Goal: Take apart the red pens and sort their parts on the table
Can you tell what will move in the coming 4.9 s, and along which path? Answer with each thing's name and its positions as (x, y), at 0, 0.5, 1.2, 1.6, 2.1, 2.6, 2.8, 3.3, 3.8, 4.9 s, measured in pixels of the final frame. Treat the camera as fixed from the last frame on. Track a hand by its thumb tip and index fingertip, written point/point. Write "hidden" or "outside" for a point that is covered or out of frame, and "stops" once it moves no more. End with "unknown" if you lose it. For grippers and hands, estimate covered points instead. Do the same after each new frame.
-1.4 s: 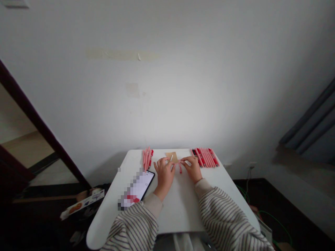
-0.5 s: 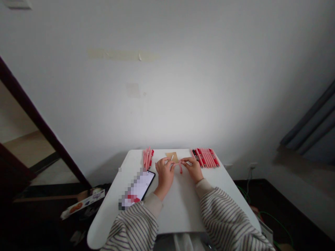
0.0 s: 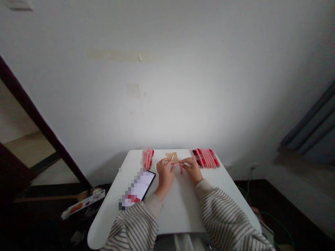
long pink pen barrel: (180, 163) (178, 164) (177, 164) (173, 163) (168, 162) (167, 162) (167, 162) (167, 162) (169, 163) (170, 164)
short pink pen section: (181, 170) (181, 170) (181, 170) (181, 170) (181, 170) (180, 171) (180, 170) (181, 164) stops

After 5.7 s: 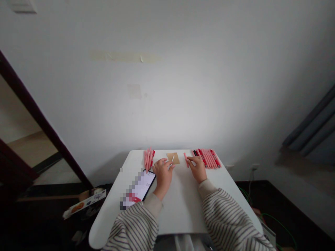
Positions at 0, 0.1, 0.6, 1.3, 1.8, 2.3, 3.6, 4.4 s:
white pen refill: (173, 160) (173, 160) (173, 160) (172, 161) (175, 162) (177, 165) (181, 163) (178, 164)
short pink pen section: (186, 159) (185, 159) (183, 164) (183, 167) stops
right hand: (187, 159)/(186, 159) (187, 159)/(186, 159) (184, 165)/(184, 164) (181, 165)/(183, 165) (185, 163)/(182, 159) (183, 164)/(182, 163) stops

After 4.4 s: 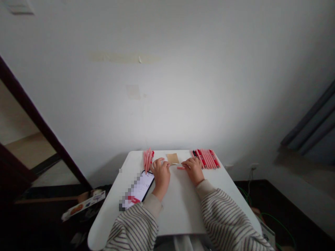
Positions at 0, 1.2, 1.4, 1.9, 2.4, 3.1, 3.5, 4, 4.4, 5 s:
long pink pen barrel: hidden hidden hidden (166, 163) (164, 165) (168, 163) (168, 164) (170, 165) (172, 165) (173, 165)
left hand: (168, 165)/(169, 165) (171, 166)/(172, 166) (171, 166)/(172, 166) (171, 165)/(172, 163) (164, 165)/(162, 164) (168, 163)/(167, 163) (168, 164)/(168, 164) (169, 164)/(169, 164) (172, 165)/(172, 165) (172, 165)/(172, 164)

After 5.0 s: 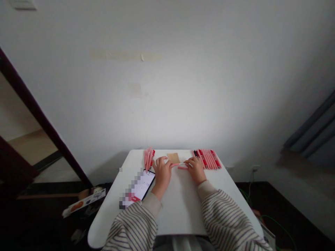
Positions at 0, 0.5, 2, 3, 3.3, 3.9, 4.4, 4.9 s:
short pink pen section: (183, 168) (183, 168) (183, 167) (188, 159) (186, 160) (184, 164) stops
right hand: (187, 163)/(184, 163) (185, 163)/(183, 163) (182, 166)/(183, 166) (190, 159)/(190, 159) (189, 160)/(188, 160) (185, 163)/(184, 162) stops

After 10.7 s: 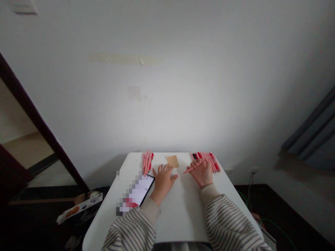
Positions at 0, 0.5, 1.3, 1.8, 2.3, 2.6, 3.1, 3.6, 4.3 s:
long pink pen barrel: (191, 169) (190, 169) (191, 168) (192, 165) (188, 163) stops
brown paper square: (172, 161) (172, 161) (172, 161) (172, 162) (174, 166) (176, 168) (180, 172) stops
right hand: (205, 158)/(198, 165) (204, 159)/(201, 164) (205, 157)/(201, 161) (198, 158)/(197, 156) (191, 160)/(193, 161) (187, 162)/(185, 165) (184, 166)/(182, 165) (183, 168)/(182, 168) (184, 167)/(183, 168)

